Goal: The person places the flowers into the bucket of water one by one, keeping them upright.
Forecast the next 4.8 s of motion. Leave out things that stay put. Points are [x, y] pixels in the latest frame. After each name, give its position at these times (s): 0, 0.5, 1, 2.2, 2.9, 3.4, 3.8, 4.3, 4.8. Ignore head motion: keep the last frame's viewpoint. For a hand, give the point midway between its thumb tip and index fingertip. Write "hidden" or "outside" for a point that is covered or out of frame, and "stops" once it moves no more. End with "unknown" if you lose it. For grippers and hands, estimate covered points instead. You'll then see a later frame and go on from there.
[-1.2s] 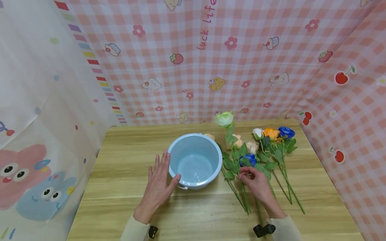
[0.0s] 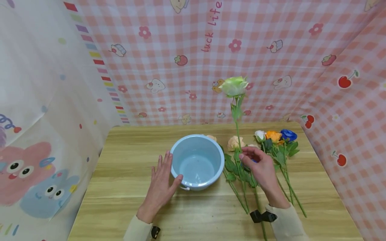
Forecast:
pale green rose: [238, 130] [233, 118] [224, 110] [193, 128] [184, 137] [181, 139] [178, 142] stops
right hand: [237, 150] [232, 141] [223, 136] [196, 148] [191, 157] [191, 159] [190, 158] [202, 151] [225, 155]

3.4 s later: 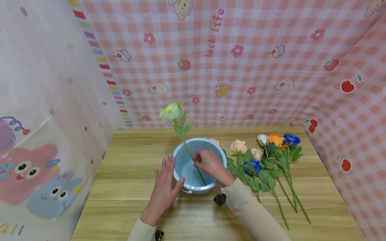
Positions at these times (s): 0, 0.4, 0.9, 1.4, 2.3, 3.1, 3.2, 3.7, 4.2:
peach rose: [215, 142] [215, 142] [215, 142] [215, 142] [215, 142] [215, 142] [226, 174] [227, 173] [231, 164]
right hand: [193, 162] [192, 161] [204, 154] [227, 158] [239, 176] [231, 185] [230, 185] [229, 185] [232, 179]

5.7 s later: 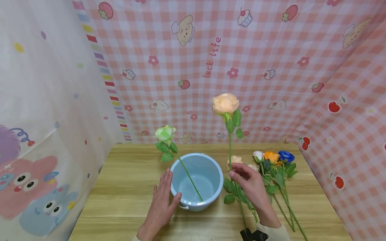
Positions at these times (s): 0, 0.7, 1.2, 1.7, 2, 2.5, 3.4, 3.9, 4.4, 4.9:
peach rose: [230, 143] [211, 135] [204, 138] [196, 148] [193, 153] [189, 159] [187, 161] stops
right hand: [227, 166] [209, 158] [202, 160] [197, 169] [195, 173] [193, 178] [191, 175] [200, 169] [224, 171] [237, 178]

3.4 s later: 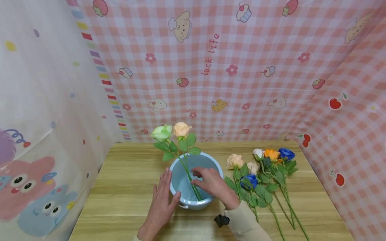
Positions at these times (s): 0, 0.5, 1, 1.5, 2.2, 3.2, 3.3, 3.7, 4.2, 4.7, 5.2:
peach rose: [236, 185] [236, 185] [236, 185] [236, 185] [236, 185] [236, 185] [236, 185] [237, 186] [238, 183] [241, 175] [241, 168]
right hand: [190, 174] [200, 168] [224, 170] [237, 176] [243, 186] [237, 193] [237, 194] [237, 195] [239, 193] [240, 185] [239, 177]

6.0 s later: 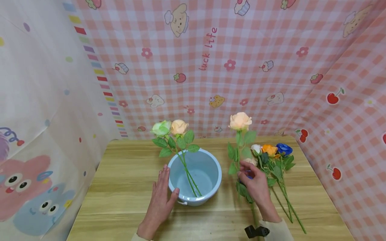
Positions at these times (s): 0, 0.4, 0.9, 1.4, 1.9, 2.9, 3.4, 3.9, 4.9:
peach rose: [238, 154] [238, 148] [236, 140] [230, 135] [217, 135] [199, 148] [190, 154] [184, 158] [186, 164]
right hand: [235, 164] [235, 161] [232, 155] [226, 151] [213, 150] [200, 162] [193, 164] [191, 168] [190, 165]

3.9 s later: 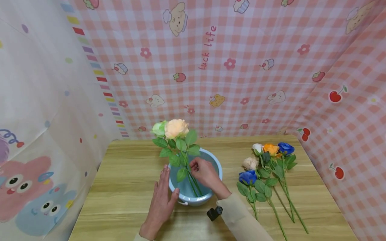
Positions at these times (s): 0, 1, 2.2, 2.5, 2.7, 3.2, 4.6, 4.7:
blue rose: [253, 200] [253, 200] [253, 200] [253, 200] [253, 200] [253, 200] [257, 207] [257, 207]
right hand: [191, 168] [191, 165] [242, 168] [250, 173] [252, 179] [255, 192] [252, 210] [251, 210]

